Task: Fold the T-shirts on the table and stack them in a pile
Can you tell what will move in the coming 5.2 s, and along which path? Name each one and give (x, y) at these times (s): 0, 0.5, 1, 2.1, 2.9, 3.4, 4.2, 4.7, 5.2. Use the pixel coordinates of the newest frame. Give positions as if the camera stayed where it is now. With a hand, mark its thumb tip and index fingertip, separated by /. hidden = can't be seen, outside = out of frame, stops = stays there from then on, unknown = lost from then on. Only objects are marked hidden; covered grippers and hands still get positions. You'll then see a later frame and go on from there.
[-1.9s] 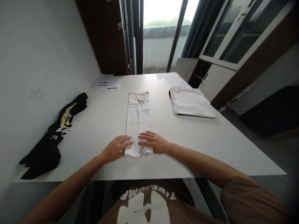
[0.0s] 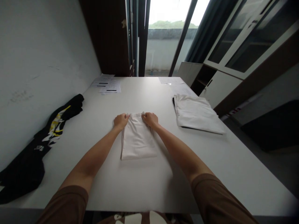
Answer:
left hand: (129, 116)/(127, 119) (129, 116)/(127, 115) (138, 124)/(136, 117) (134, 148)/(135, 136) (151, 172)/(159, 156) (148, 164)/(155, 154) (143, 184)/(155, 165) (144, 184)/(155, 164) (145, 180)/(154, 162)
right hand: (143, 115)/(145, 118) (145, 114)/(147, 117) (141, 124)/(141, 117) (141, 129)/(141, 121) (145, 127)/(142, 122) (146, 125)/(143, 121) (137, 133)/(131, 127) (136, 130)/(131, 124) (130, 139)/(122, 132)

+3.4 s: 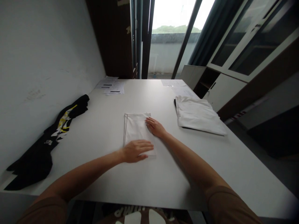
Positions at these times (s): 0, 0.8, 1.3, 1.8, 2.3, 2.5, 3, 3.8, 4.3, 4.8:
left hand: (148, 160)/(155, 150) (144, 178)/(155, 160) (144, 177)/(155, 160) (145, 174)/(154, 158) (145, 173)/(154, 157) (145, 173)/(154, 156) stops
right hand: (148, 124)/(145, 120) (138, 131)/(133, 125) (138, 128)/(133, 123) (132, 136)/(124, 130) (123, 124)/(121, 116) (123, 118)/(121, 112) (140, 128)/(137, 120) (146, 112)/(148, 108) (143, 136)/(143, 125) (141, 115)/(145, 110)

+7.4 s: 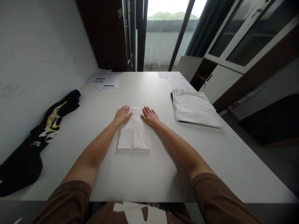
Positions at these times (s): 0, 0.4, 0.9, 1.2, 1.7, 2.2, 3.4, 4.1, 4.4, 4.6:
left hand: (132, 113)/(129, 107) (130, 122)/(131, 114) (132, 125)/(131, 117) (136, 132)/(137, 122) (133, 144)/(130, 128) (130, 150)/(130, 128) (134, 149)/(133, 130) (138, 162)/(146, 148) (140, 166)/(150, 157) (139, 155)/(144, 148)
right hand: (141, 116)/(143, 109) (140, 119)/(141, 113) (147, 120)/(149, 113) (139, 131)/(137, 121) (137, 141)/(139, 127) (138, 140)/(141, 126) (137, 150)/(135, 133) (154, 125)/(151, 124) stops

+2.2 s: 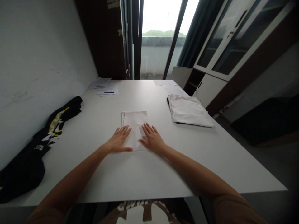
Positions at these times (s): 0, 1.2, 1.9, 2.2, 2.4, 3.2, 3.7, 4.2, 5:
left hand: (133, 150)/(132, 129) (136, 149)/(135, 131) (141, 160)/(148, 147) (144, 163)/(152, 154) (142, 154)/(146, 147) (142, 153)/(141, 152) (145, 166)/(152, 155) (149, 170)/(156, 155) (133, 137)/(134, 129)
right hand: (140, 140)/(142, 127) (139, 150)/(137, 134) (154, 126)/(151, 125) (153, 128)/(150, 126) (153, 128)/(150, 127) (151, 128)/(149, 128) (151, 129)/(148, 128) (148, 131)/(146, 125) (149, 131)/(149, 125)

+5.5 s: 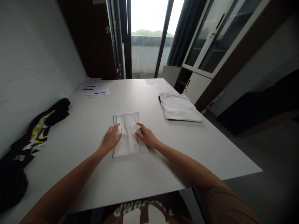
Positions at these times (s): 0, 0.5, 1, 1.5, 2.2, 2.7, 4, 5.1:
white T-shirt: (129, 134) (128, 134) (130, 137) (126, 136) (123, 138) (119, 135) hidden (178, 106)
left hand: (120, 133)/(119, 124) (124, 134)/(125, 125) (123, 131)/(124, 123) (114, 126)/(117, 125) (113, 125)/(113, 123) (112, 124)/(115, 123) (119, 125)/(122, 121) (125, 133)/(126, 129)
right hand: (137, 134)/(137, 124) (137, 134)/(132, 130) (131, 133)/(129, 134) (120, 133)/(123, 132) (118, 135)/(118, 136) (117, 137)/(115, 135) unknown

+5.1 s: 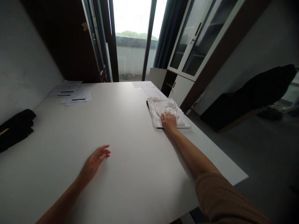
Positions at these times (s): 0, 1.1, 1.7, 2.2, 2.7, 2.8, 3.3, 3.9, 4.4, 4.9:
black T-shirt with yellow and white print: (13, 129) (13, 129) (13, 129) outside (29, 171) (58, 167) (108, 164) (114, 177) (118, 167) (115, 174)
left hand: (106, 155)/(108, 147) (115, 164)/(120, 162) (109, 160)/(114, 158) outside (59, 147)/(57, 141) (81, 144)/(80, 137) (97, 153)/(97, 154) (93, 146)/(92, 154) (106, 152)/(107, 142) (89, 148)/(92, 146)
right hand: (162, 117)/(162, 113) (161, 124)/(160, 124) (119, 135)/(118, 134) (114, 133)/(113, 131) (114, 133)/(112, 132) (114, 134)/(112, 132) (125, 121)/(123, 122) (111, 143)/(109, 139) (116, 128)/(119, 124) (114, 123)/(118, 123)

